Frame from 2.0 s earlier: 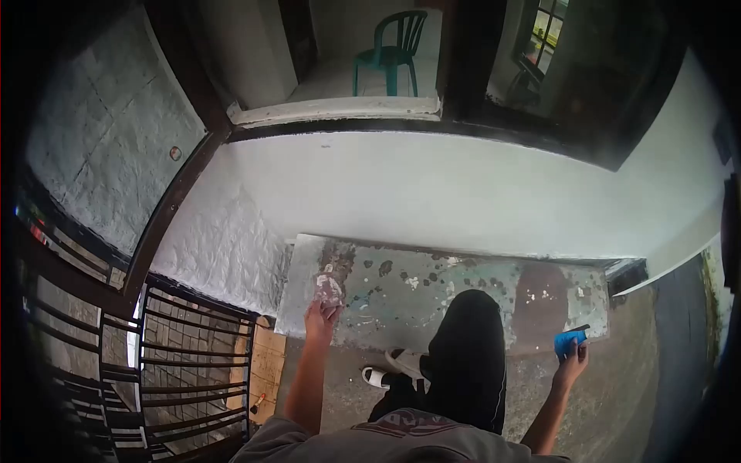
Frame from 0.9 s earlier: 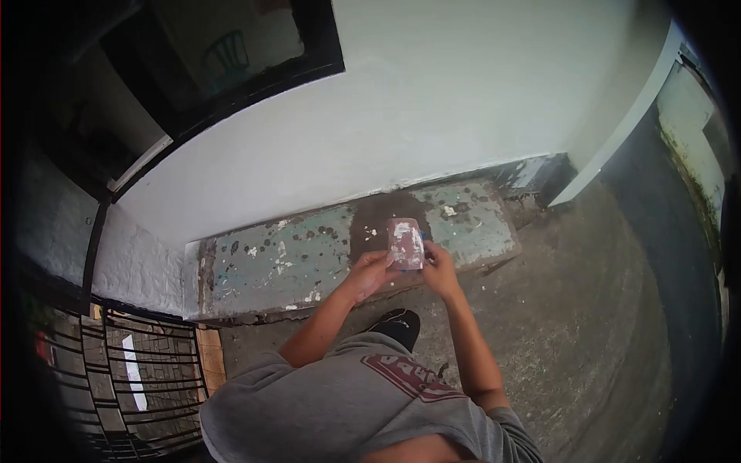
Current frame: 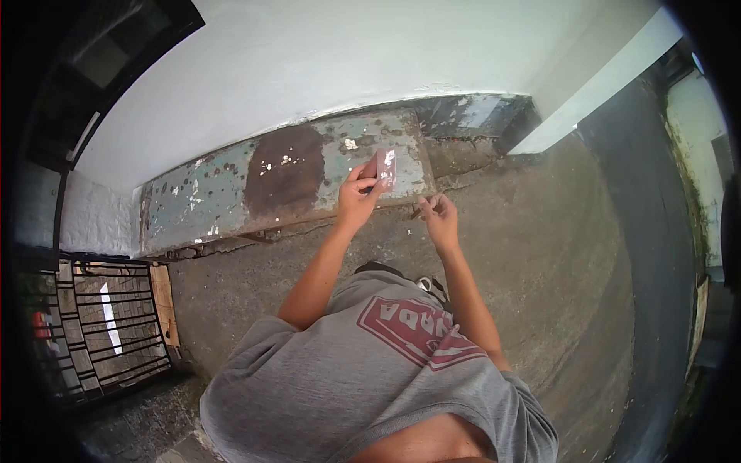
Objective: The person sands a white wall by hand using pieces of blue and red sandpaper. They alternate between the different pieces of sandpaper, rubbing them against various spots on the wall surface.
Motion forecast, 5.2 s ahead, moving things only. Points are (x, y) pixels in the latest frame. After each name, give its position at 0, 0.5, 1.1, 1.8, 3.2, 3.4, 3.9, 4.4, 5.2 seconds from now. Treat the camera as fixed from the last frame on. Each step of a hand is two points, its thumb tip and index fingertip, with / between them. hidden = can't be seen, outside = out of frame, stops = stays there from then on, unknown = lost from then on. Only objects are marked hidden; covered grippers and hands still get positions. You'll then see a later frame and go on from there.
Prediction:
red sandpaper sheet with blue backing: (382, 170) (362, 145) (357, 123) (382, 16) outside outside outside outside outside
small folded blue sandpaper: hidden hidden hidden (410, 109) (361, 80) (365, 77) (359, 82) (358, 80) (350, 80)
left hand: (385, 182)/(384, 180) (372, 154)/(369, 153) (363, 130)/(367, 128) (419, 109)/(399, 122) (350, 80)/(353, 80) (352, 74)/(350, 79) (346, 75)/(336, 83) (348, 72)/(340, 77) (340, 73)/(334, 78)
right hand: (420, 201)/(426, 204) (390, 133)/(403, 143) (382, 111)/(384, 120) (389, 18)/(387, 16) outside outside outside outside outside

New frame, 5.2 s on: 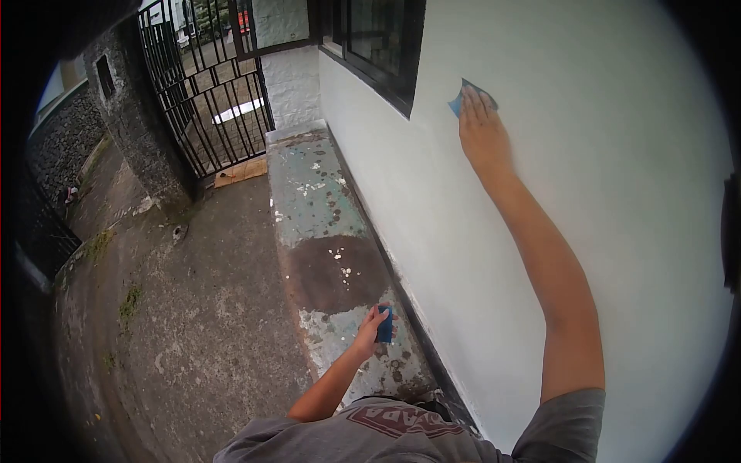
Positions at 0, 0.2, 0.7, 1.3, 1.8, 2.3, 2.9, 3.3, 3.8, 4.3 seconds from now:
red sandpaper sheet with blue backing: (471, 100) (453, 161) (457, 152) (456, 180) (452, 191) (442, 197) (431, 196) (421, 132) (430, 118) (422, 95)
small folded blue sandpaper: (383, 324) (384, 320) (389, 321) (381, 326) (383, 329) (375, 336) (362, 338) (358, 336) (353, 330) (350, 319)
left hand: (385, 312)/(387, 305) (387, 307)/(385, 294) (391, 309)/(392, 298) (384, 314)/(386, 302) (386, 316)/(387, 305) (377, 323)/(378, 312) (362, 325)/(362, 315) (358, 324)/(358, 316) (352, 317)/(353, 309) (348, 306)/(349, 299)
right hand: (466, 122)/(466, 97) (451, 177)/(451, 155) (455, 169)/(454, 146) (456, 195)/(456, 172) (452, 208)/(452, 186) (440, 210)/(441, 191) (425, 205)/(430, 188) (420, 150)/(420, 129) (429, 128)/(430, 107) (423, 109)/(424, 92)

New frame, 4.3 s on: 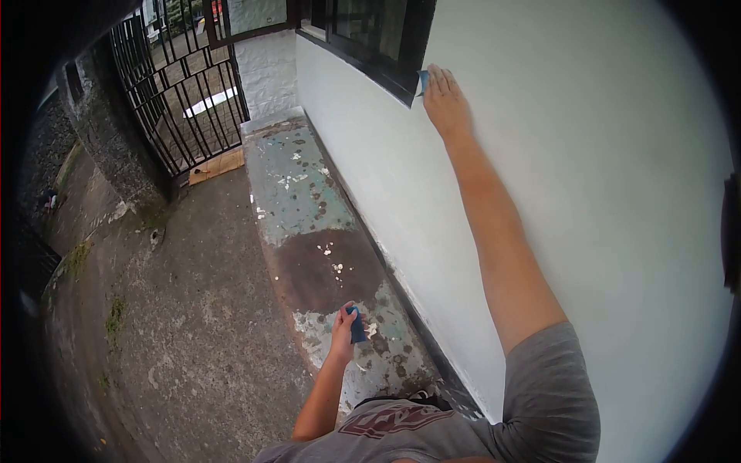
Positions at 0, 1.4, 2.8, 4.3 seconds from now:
red sandpaper sheet with blue backing: (430, 82) (435, 167) (415, 175) (327, 434)
small folded blue sandpaper: (357, 325) (370, 324) (363, 348) (309, 449)
left hand: (354, 312)/(353, 303) (370, 310)/(369, 302) (361, 335)/(360, 325) (321, 443)/(312, 442)
right hand: (431, 98)/(431, 78) (437, 182)/(436, 162) (427, 192)/(433, 200) (323, 434)/(320, 430)

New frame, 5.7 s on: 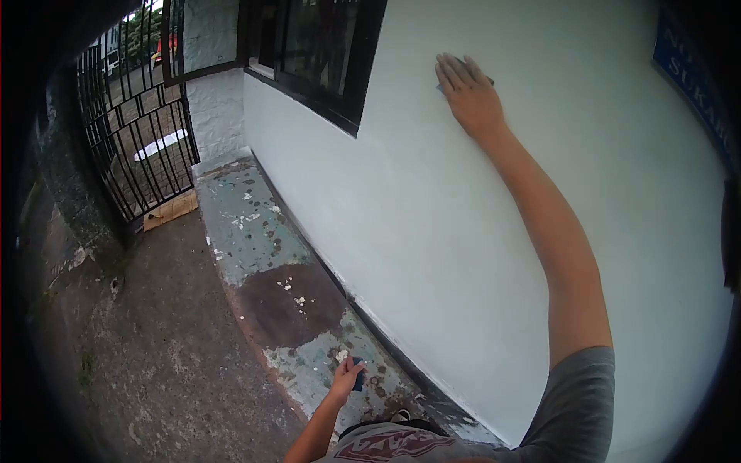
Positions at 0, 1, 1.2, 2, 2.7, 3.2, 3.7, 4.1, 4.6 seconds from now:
red sandpaper sheet with blue backing: (462, 81) (452, 63) (442, 77) (432, 77) (422, 147) (423, 179) (423, 209) (419, 217) (414, 226)
small folded blue sandpaper: (358, 374) (344, 374) (347, 374) (345, 378) (339, 376) (354, 377) (334, 376) (338, 370) (335, 380)
left hand: (360, 363)/(360, 362) (347, 362)/(346, 361) (350, 363)/(349, 361) (347, 369)/(346, 366) (339, 363)/(338, 364) (355, 366)/(353, 365) (334, 364)/(333, 363) (337, 357)/(336, 356) (335, 366)/(334, 366)
right hand: (450, 89)/(441, 65) (435, 70)/(437, 47) (438, 83)/(431, 62) (429, 83)/(423, 62) (414, 154)/(409, 136) (480, 24)/(483, 5) (420, 218)/(412, 198) (481, 72)/(483, 47) (412, 236)/(405, 219)

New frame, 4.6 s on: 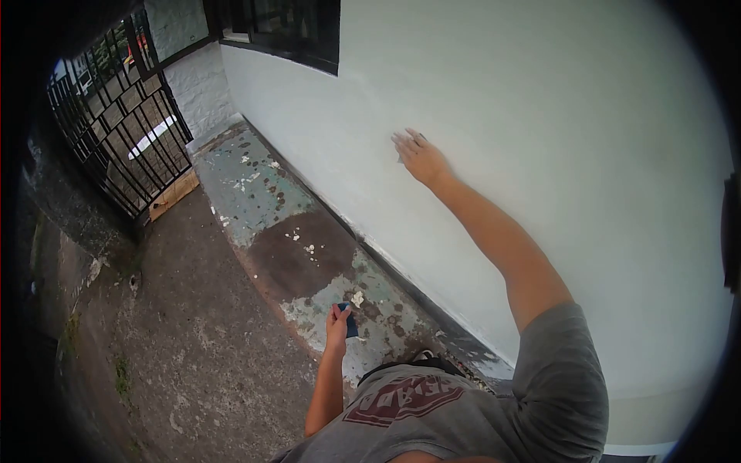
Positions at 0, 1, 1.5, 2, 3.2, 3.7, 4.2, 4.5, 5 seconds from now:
red sandpaper sheet with blue backing: (408, 152) (447, 49) (486, 27) (532, 6) (486, 106) (494, 78) (496, 60) (484, 75) (479, 98)
small folded blue sandpaper: (348, 321) (349, 320) (364, 313) stops
left hand: (346, 306)/(346, 306) (347, 306)/(346, 306) (363, 300)/(362, 299) (366, 300)/(364, 298) (369, 298)/(367, 296) (374, 299)/(372, 300) (364, 301)/(364, 299) stops
right hand: (406, 161)/(397, 145) (445, 55)/(441, 35) outside (520, 21)/outside (490, 117)/(472, 93) (493, 91)/(479, 68) (508, 66)/(496, 42) (497, 83)/(480, 62) (485, 103)/(467, 84)

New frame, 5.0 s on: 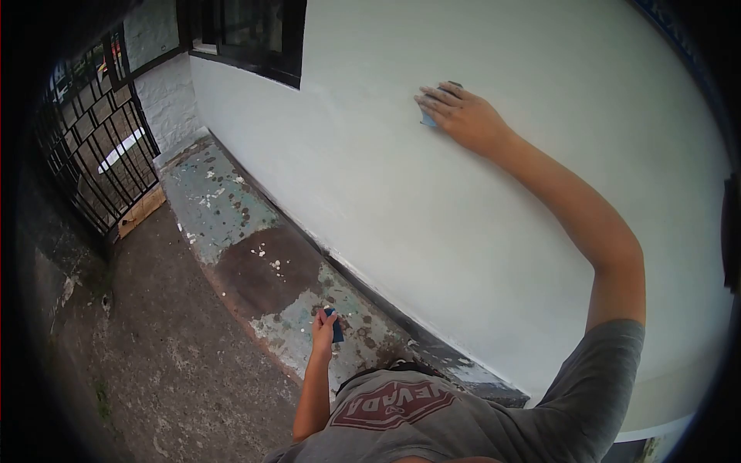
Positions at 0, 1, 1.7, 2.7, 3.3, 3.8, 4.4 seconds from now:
red sandpaper sheet with blue backing: (438, 108) hidden (490, 5) (530, 24) (525, 30) (537, 12) (524, 37)
small folded blue sandpaper: (335, 325) (343, 323) (340, 326) (355, 328) (358, 335) stops
left hand: (334, 313)/(333, 312) (342, 311)/(340, 310) (339, 314)/(338, 313) (355, 315)/(353, 314) (356, 323)/(354, 321) (362, 325)/(360, 327) (359, 321)/(357, 320)
right hand: (444, 112)/(426, 95) outside (490, 25)/(465, 0) (525, 39)/(515, 12) (515, 44)/(510, 17) (533, 24)/outside (533, 54)/(526, 29)

